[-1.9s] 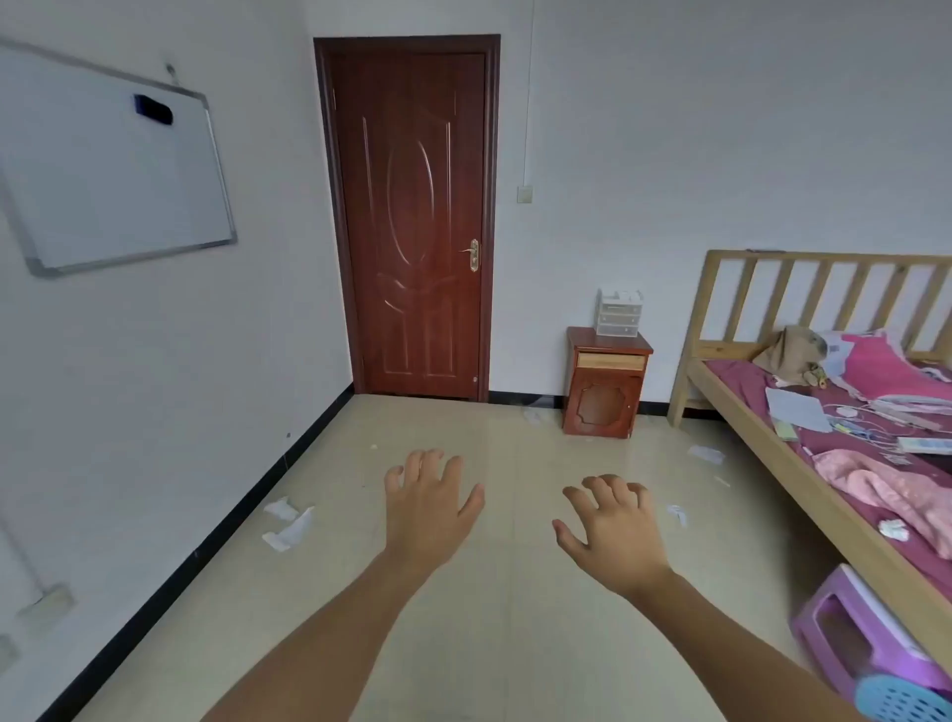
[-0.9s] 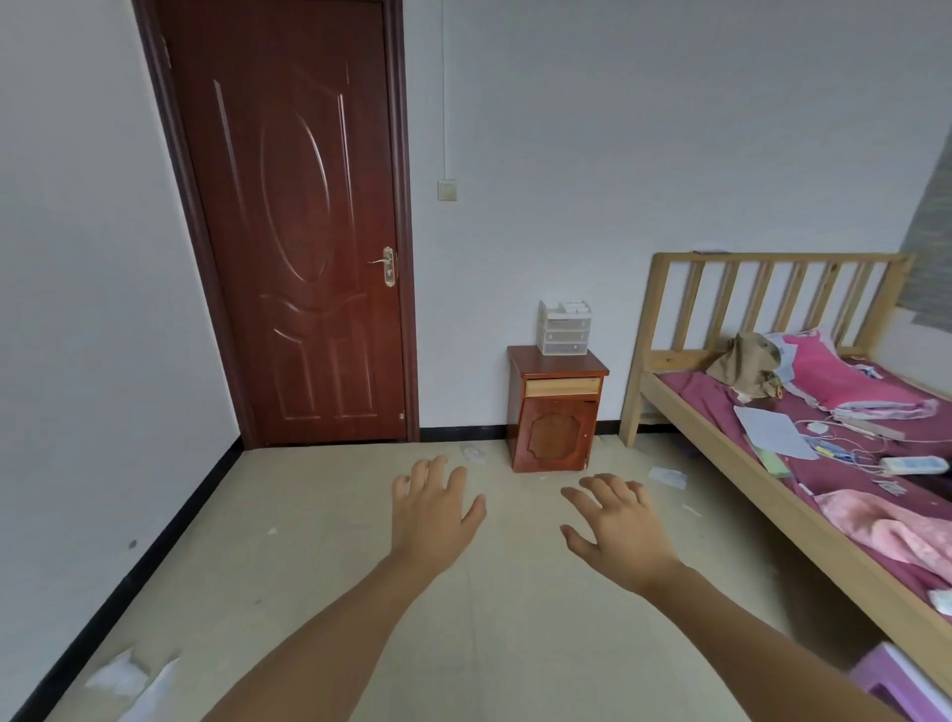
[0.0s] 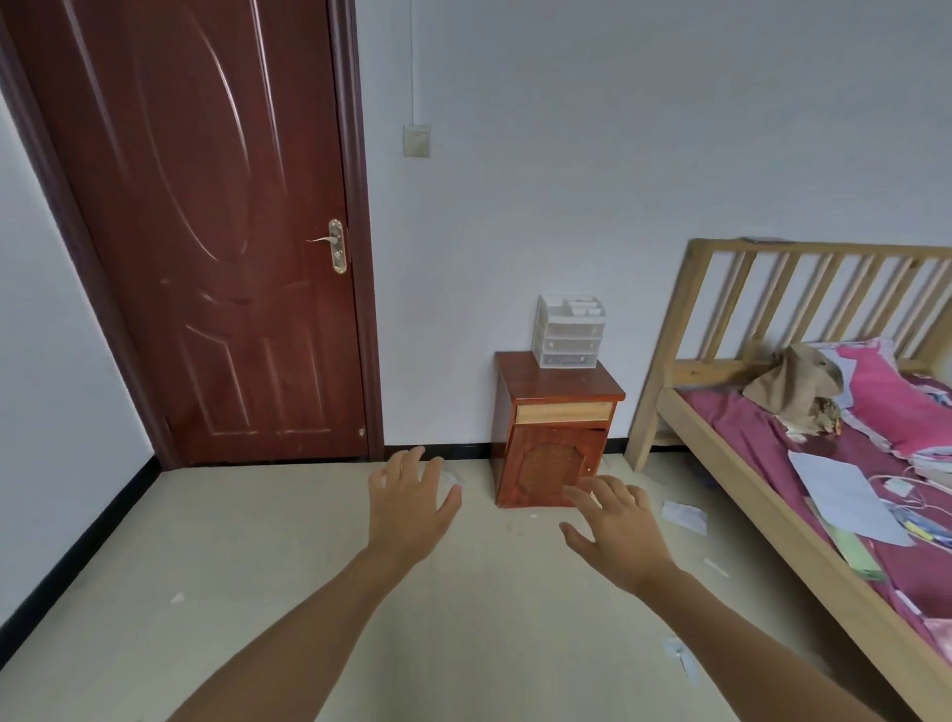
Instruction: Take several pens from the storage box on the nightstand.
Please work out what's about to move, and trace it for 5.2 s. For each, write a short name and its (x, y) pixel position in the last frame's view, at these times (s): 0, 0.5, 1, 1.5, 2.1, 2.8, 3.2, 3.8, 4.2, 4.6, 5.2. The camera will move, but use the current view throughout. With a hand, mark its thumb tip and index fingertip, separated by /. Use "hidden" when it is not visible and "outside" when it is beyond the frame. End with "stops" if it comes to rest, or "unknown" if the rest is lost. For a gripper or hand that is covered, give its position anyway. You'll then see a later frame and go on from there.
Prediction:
clear plastic organizer drawer: (573, 330) (573, 330) (573, 330) (573, 330) (573, 330) (573, 330) (573, 330) (579, 335) (580, 340) (583, 348) (582, 354)
left hand: (452, 495)/(435, 499) (578, 404)/(560, 413) (578, 371)/(560, 383) (581, 339)/(571, 345) (590, 337)/(581, 338) (555, 327)/(549, 330) (564, 326)/(545, 326) (569, 324)/(553, 320) (564, 331)/(556, 329) (563, 339)/(560, 337) (564, 343)/(560, 340)
right hand: (563, 531)/(570, 512) (650, 434)/(650, 430) (629, 371)/(626, 382) (619, 339)/(615, 347) (633, 335)/(631, 343) (599, 326)/(600, 322) (600, 327)/(607, 328) (599, 328)/(602, 326) (606, 333)/(609, 334) (612, 340)/(616, 341) (614, 345)/(617, 346)

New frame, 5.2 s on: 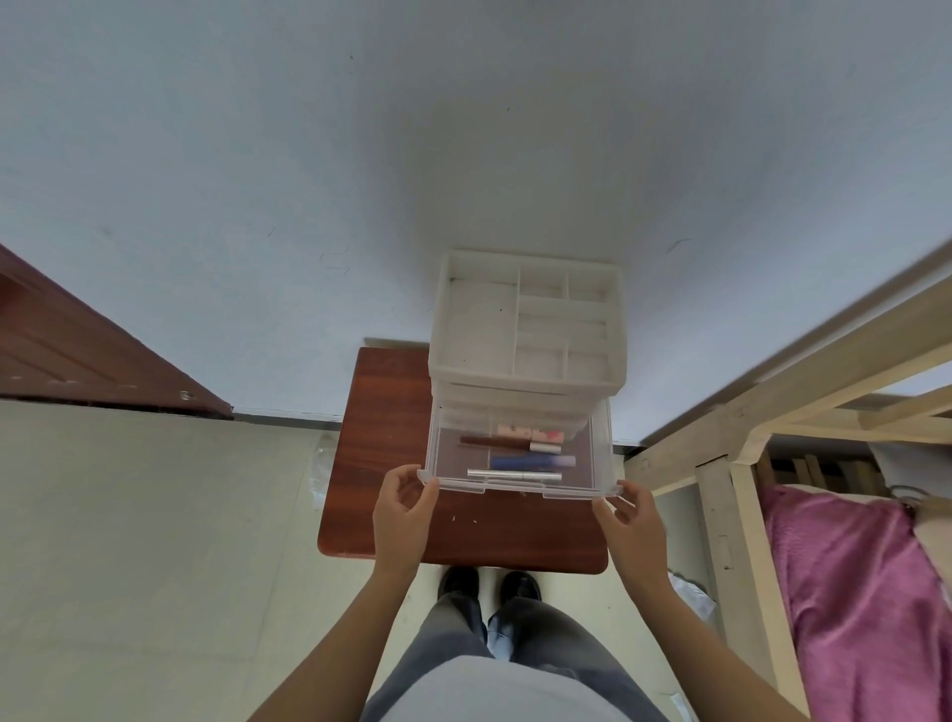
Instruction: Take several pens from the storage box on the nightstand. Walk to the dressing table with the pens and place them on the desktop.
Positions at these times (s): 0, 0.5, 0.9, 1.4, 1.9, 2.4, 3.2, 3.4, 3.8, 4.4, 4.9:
clear plastic organizer drawer: (518, 451) (516, 453) (515, 451) (514, 452) (514, 452) (514, 452) (514, 452) (514, 452) (509, 438) (520, 420) (526, 409)
blue and silver pens: (521, 467) (521, 467) (521, 467) (521, 467) (526, 472) (527, 448) (295, 431) (252, 481) (396, 482) (425, 425) (431, 391)
brown and pink pens: (519, 439) (507, 446) (512, 445) (533, 434) (590, 422) (593, 426) (389, 370) (335, 401) (484, 447) (544, 383) (541, 351)
left hand: (435, 477)/(426, 466) (432, 477)/(423, 462) (433, 479)/(425, 463) (468, 450)/(473, 445) (491, 464)/(495, 454) (498, 455)/(493, 455) (292, 462)/(301, 480) (263, 511)/(280, 521) (406, 504)/(418, 496) (435, 439)/(437, 434) (446, 405)/(451, 395)
right hand: (596, 498)/(612, 482) (541, 434)/(541, 433) (534, 442)/(535, 425) (555, 440)/(560, 445) (610, 440)/(612, 452) (613, 446)/(612, 450) (412, 389)/(414, 400) (365, 418)/(370, 429) (503, 473)/(502, 482) (544, 408)/(540, 421) (541, 374)/(537, 381)

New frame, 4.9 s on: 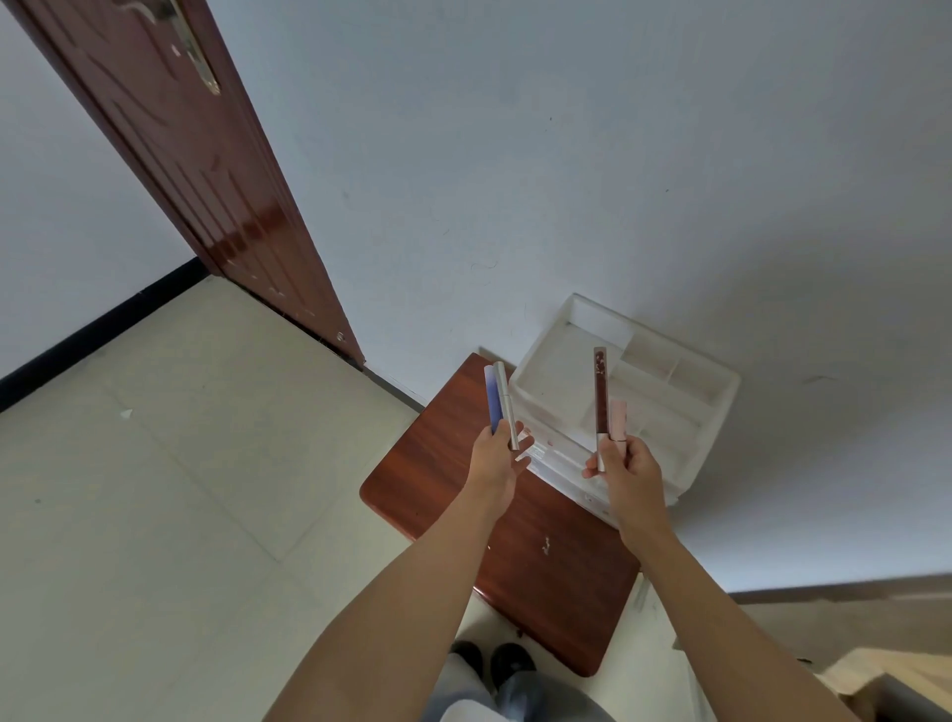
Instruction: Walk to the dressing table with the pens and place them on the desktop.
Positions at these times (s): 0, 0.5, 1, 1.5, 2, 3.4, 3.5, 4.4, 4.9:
clear plastic organizer drawer: (577, 464) (554, 455) (554, 455) (554, 455) (554, 455) hidden hidden hidden hidden
blue and silver pens: (500, 405) (465, 403) (236, 514) outside outside outside outside outside outside
brown and pink pens: (608, 412) (578, 408) (391, 440) (118, 621) (100, 611) outside outside outside outside
left hand: (507, 422)/(516, 418) (471, 422)/(477, 419) (254, 544)/(271, 540) outside outside outside outside outside outside
right hand: (602, 435)/(595, 441) (578, 433)/(571, 439) (412, 464)/(411, 467) (164, 629)/(181, 629) (142, 621)/(160, 624) outside outside outside outside

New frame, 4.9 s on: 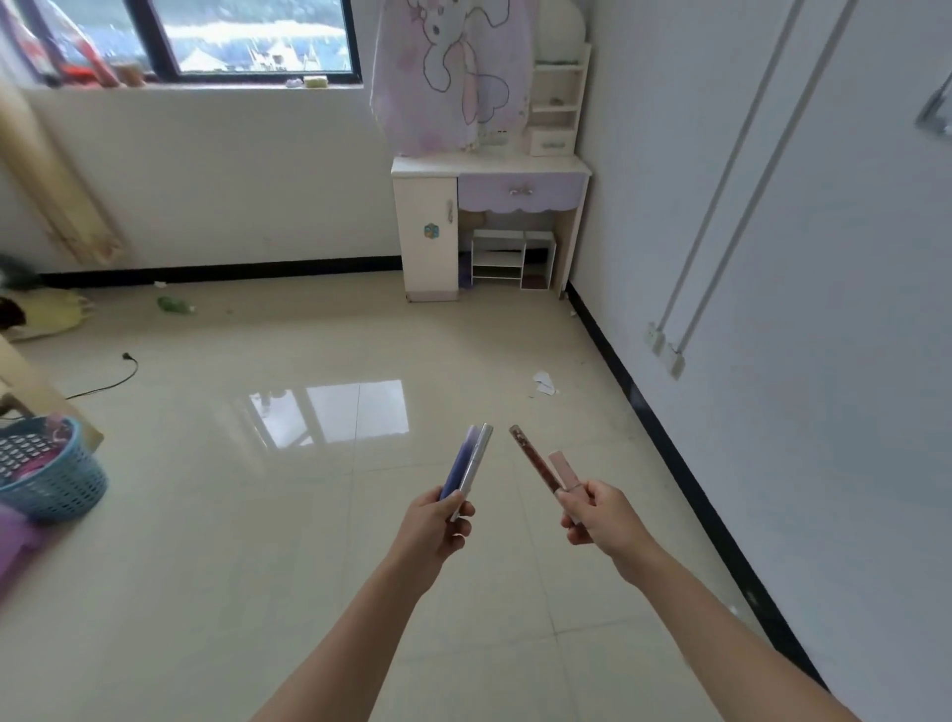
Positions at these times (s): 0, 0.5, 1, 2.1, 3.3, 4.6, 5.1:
blue and silver pens: (466, 469) (421, 329) (388, 238) (322, 149) (382, 139) (407, 153) (409, 156)
brown and pink pens: (549, 467) (497, 322) (451, 234) (369, 152) (422, 139) (416, 154) (416, 156)
left hand: (461, 496)/(473, 491) (424, 344)/(432, 342) (387, 246)/(397, 244) (323, 156)/(329, 154) (382, 143)/(386, 140) (405, 156)/(406, 156) (405, 156)/(402, 156)
right hand: (559, 490)/(561, 500) (505, 335)/(509, 342) (456, 243)/(459, 248) (373, 160)/(372, 158) (423, 142)/(421, 143) (417, 153)/(417, 155) (419, 153)/(420, 158)

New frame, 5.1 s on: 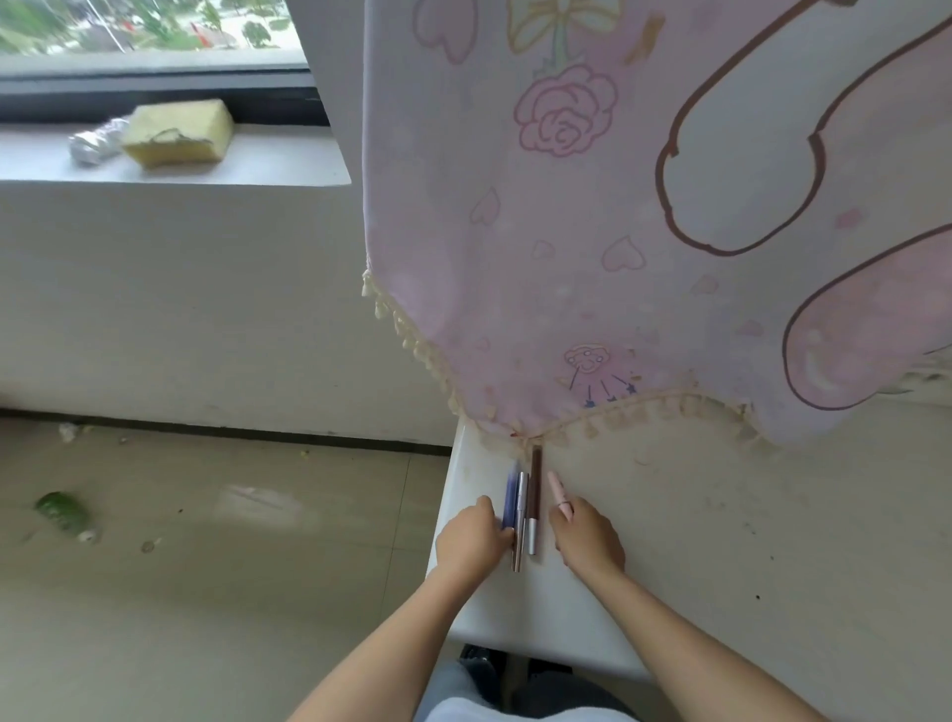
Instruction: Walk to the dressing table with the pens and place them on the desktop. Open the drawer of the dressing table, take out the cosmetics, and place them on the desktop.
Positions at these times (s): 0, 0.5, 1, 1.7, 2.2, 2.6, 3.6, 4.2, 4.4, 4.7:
left hand: (501, 523)/(489, 522) (508, 524)/(499, 517) (493, 550)/(487, 562) (493, 539)/(495, 513) (673, 669)/(674, 612) outside outside outside outside outside
right hand: (558, 508)/(556, 522) (555, 505)/(568, 520) (564, 532)/(579, 510) (597, 598)/(626, 566) outside outside outside outside outside outside

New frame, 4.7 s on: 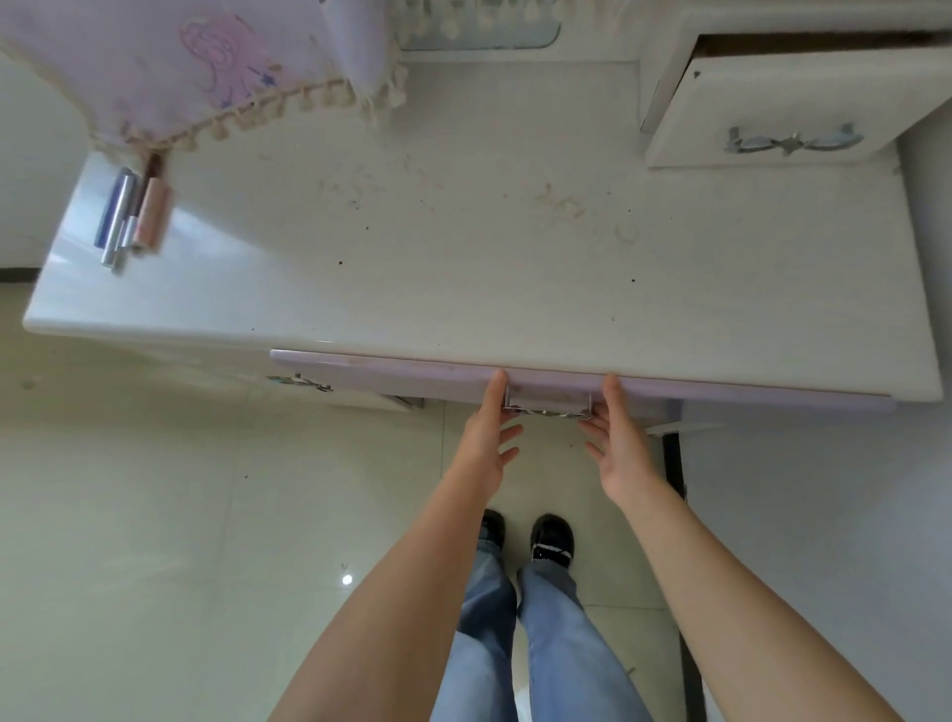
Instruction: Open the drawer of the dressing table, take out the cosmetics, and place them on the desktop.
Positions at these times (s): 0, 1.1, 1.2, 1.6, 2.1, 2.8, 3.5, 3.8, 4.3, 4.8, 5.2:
wide lilac drawer: (553, 389) (558, 463) (555, 464) (556, 461) (554, 451) stops
dark blue lipstick tube: hidden (425, 433) (425, 433) (425, 433) (425, 433) (425, 433) (425, 433) (425, 433) (425, 433) (443, 398) (466, 412)
slim gold cosmetic tube: hidden (674, 446) (674, 446) (674, 446) (674, 446) (674, 446) (674, 446) (674, 446) (674, 446) (674, 436) (665, 428)
left hand: (502, 372)/(511, 396) (495, 505)/(516, 520) (496, 505)/(517, 520) (501, 496)/(518, 512) (497, 479)/(514, 490) (496, 487)/(512, 488) (434, 524)/(445, 530) (445, 503)/(452, 496) (453, 429)/(444, 415) (440, 404)/(427, 402) (459, 412)/(451, 415)
right hand: (602, 373)/(582, 392) (609, 512)/(587, 509) (610, 512)/(588, 510) (612, 504)/(588, 512) (604, 489)/(581, 496) (602, 500)/(584, 499) (546, 531)/(525, 558) (607, 491)/(593, 506) (683, 437)/(688, 433) (660, 444)/(663, 439) (642, 443)/(671, 441)

